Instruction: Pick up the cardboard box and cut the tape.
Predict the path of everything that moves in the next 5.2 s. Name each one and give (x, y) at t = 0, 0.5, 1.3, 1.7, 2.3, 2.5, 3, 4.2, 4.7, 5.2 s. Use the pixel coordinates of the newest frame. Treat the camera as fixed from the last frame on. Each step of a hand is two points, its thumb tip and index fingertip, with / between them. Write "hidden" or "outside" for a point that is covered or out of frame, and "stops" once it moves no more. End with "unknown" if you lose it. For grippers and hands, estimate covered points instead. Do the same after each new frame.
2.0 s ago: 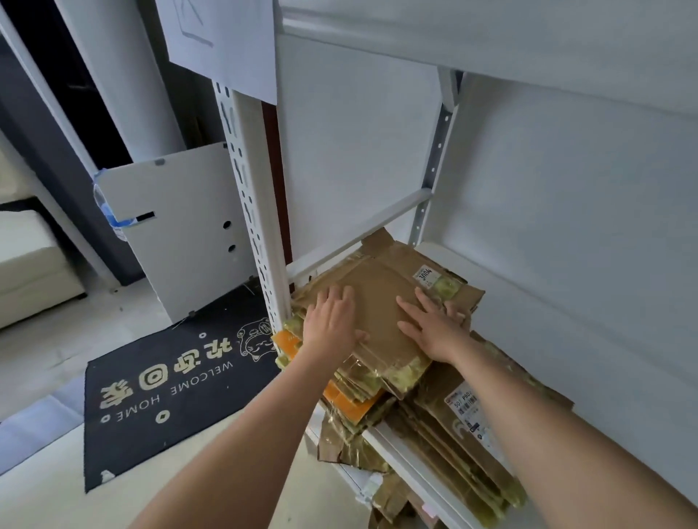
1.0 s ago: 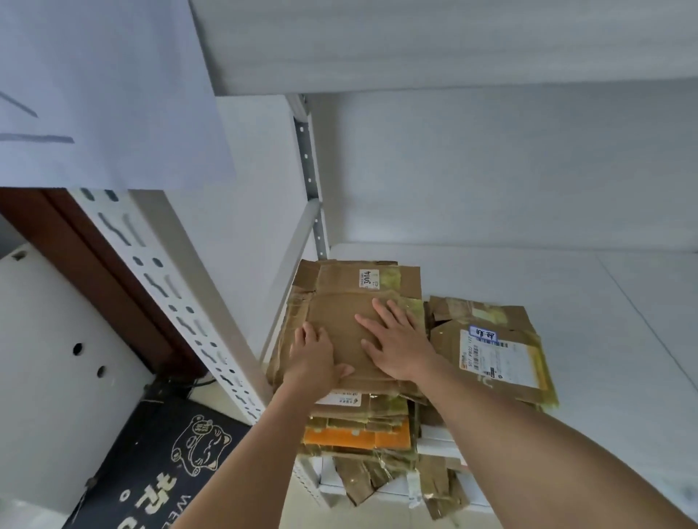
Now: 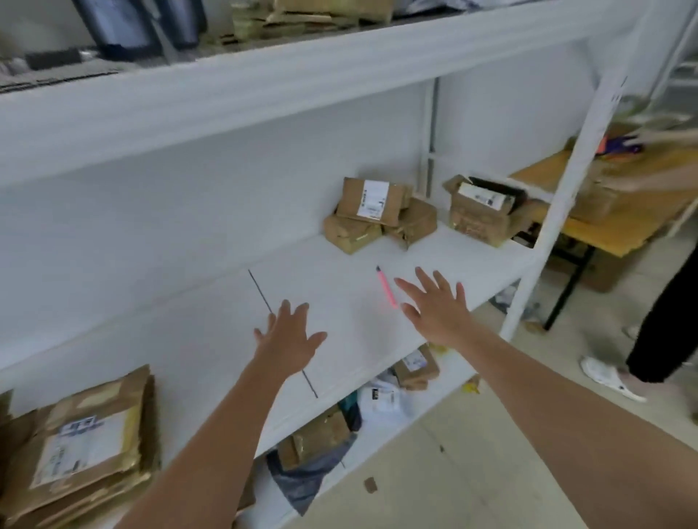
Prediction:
oblong taped cardboard box with white label: (372, 202) (372, 202) (378, 199) (379, 200) (326, 278) (324, 314) (336, 336) stops
pink utility knife: (386, 286) (386, 286) (386, 286) (386, 286) (386, 286) (386, 286) (386, 286) (335, 294) (330, 301) (378, 316)
left hand: (322, 328)/(303, 299) (380, 260)/(365, 239) (385, 198)/(371, 193) (373, 181)/(377, 197) (316, 269)/(323, 282) (317, 312)/(319, 326) (330, 336)/(329, 347) stops
right hand: (405, 300)/(398, 275) (431, 244)/(429, 227) (412, 185)/(423, 179) (403, 189)/(401, 199) (361, 267)/(350, 248) (357, 301)/(343, 283) (385, 291)/(374, 284) (319, 297)/(324, 295) (316, 299)/(325, 297) (356, 321)/(370, 320)

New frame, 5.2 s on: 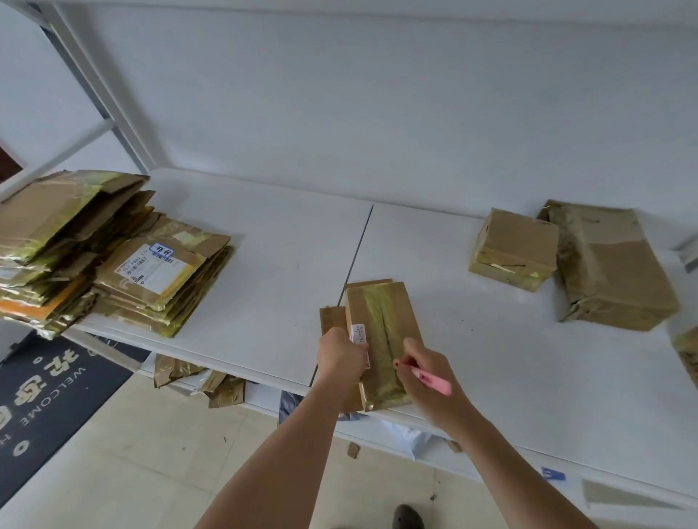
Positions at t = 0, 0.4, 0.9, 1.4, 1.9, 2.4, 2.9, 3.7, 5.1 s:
oblong taped cardboard box with white label: (376, 345) (379, 348) (411, 367) (413, 376) (411, 376) (410, 376) (409, 376) (413, 366) (389, 344)
pink utility knife: (425, 377) (445, 434) (532, 440) (557, 438) (528, 396) (518, 389) (519, 392) (553, 442) (495, 390)
left hand: (362, 344)/(355, 348) (359, 346)/(355, 350) (415, 387)/(410, 323) (439, 393)/(407, 345) (424, 382)/(411, 324) (423, 384)/(411, 322) (422, 382)/(411, 322) (431, 375)/(409, 308) (404, 360)/(393, 316)
right hand: (397, 360)/(411, 374) (419, 401)/(425, 416) (499, 408)/(512, 419) (532, 399)/(533, 401) (506, 371)/(501, 367) (499, 363)/(494, 364) (498, 368)/(495, 373) (522, 410)/(521, 410) (475, 362)/(471, 360)

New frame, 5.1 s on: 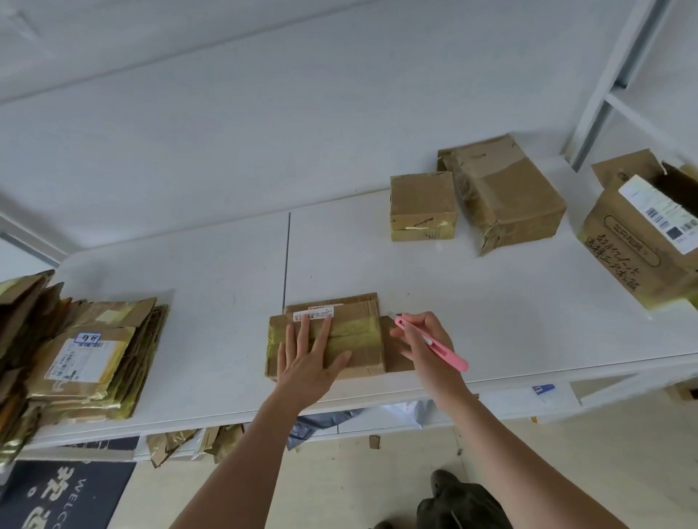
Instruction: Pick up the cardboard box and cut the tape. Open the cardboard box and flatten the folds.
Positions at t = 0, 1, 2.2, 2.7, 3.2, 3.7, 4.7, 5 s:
oblong taped cardboard box with white label: (330, 339) (331, 339) (307, 341) (292, 361) (279, 371) (277, 352) (216, 324) (226, 334)
pink utility knife: (431, 342) (428, 363) (446, 335) stops
left hand: (347, 348)/(327, 312) (354, 364)/(328, 313) (331, 357)/(300, 319) (276, 369)/(265, 375) (263, 381)/(259, 377) (256, 359)/(246, 356) (218, 371)/(166, 356) (204, 341)/(154, 314)
right hand: (405, 325)/(400, 325) (401, 348)/(399, 354) (339, 334)/(324, 302) (293, 365)/(305, 347) (273, 360)/(286, 339) (293, 325)/(307, 333) (263, 282)/(276, 295) (247, 297)/(262, 309)

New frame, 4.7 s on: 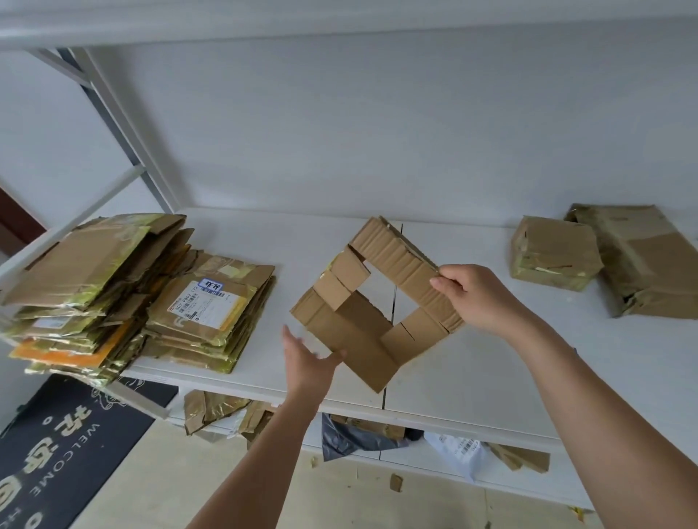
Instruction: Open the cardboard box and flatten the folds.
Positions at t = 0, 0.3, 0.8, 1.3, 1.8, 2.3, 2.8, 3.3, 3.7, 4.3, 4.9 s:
oblong taped cardboard box with white label: (378, 304) (382, 317) (393, 337) (396, 346) (394, 350) (395, 367) (297, 273) (212, 306) (210, 312) (136, 231) (98, 267)
left hand: (345, 353)/(291, 323) (348, 318)/(308, 279) (329, 309)/(330, 321) (339, 321)/(343, 336) (299, 350)/(329, 359) (326, 361)/(323, 371) (256, 324)/(256, 322) (180, 348)/(182, 348) (184, 356)/(153, 357) (94, 294)/(77, 291) (55, 312)/(4, 312)
right hand: (434, 277)/(459, 292) (419, 287)/(443, 302) (418, 285)/(426, 270) (412, 337)/(464, 319) (458, 394)/(418, 357) (413, 376)/(422, 342) (341, 295)/(355, 265) (228, 307)/(235, 287) (229, 317)/(229, 296) (173, 240)/(168, 213) (105, 270)/(121, 254)

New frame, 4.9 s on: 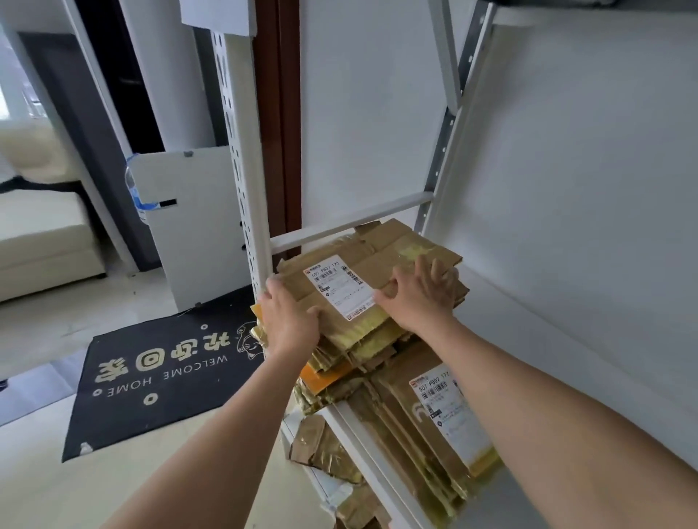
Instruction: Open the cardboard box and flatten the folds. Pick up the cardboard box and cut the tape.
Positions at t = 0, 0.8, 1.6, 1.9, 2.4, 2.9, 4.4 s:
oblong taped cardboard box with white label: (365, 280) (373, 273) (461, 267) stops
left hand: (314, 306)/(282, 278) (367, 304)/(356, 281) outside outside outside outside outside
right hand: (375, 291)/(391, 280) (406, 304)/(422, 269) outside outside outside unknown

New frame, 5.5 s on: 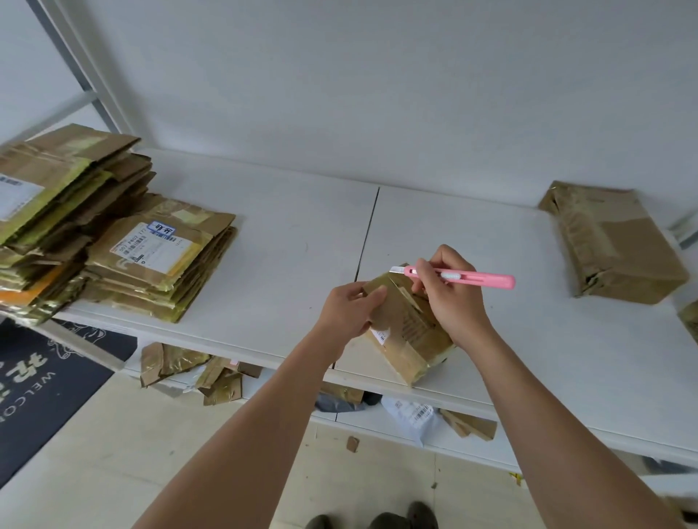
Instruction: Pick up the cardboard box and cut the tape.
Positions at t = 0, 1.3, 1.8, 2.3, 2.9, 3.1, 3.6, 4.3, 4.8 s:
small square taped cardboard box: (406, 327) (410, 324) (412, 323) (417, 320) (430, 320) (433, 320) (434, 321) (421, 325) (390, 319)
pink utility knife: (456, 277) (504, 353) (537, 383) (577, 387) (520, 377) (516, 373) (514, 384) (513, 423) (470, 402)
left hand: (383, 287)/(382, 289) (383, 287)/(388, 299) (382, 287)/(385, 302) (384, 289)/(369, 273) (429, 321)/(421, 272) (435, 332)/(421, 274) (433, 332)/(419, 274) (428, 302)/(396, 278) (390, 289)/(360, 291)
right hand: (418, 261)/(428, 280) (452, 329)/(475, 345) (483, 356)/(510, 374) (547, 351)/(544, 368) (500, 332)/(499, 336) (500, 330)/(497, 333) (494, 342)/(494, 348) (500, 370)/(501, 373) (465, 359)/(453, 354)

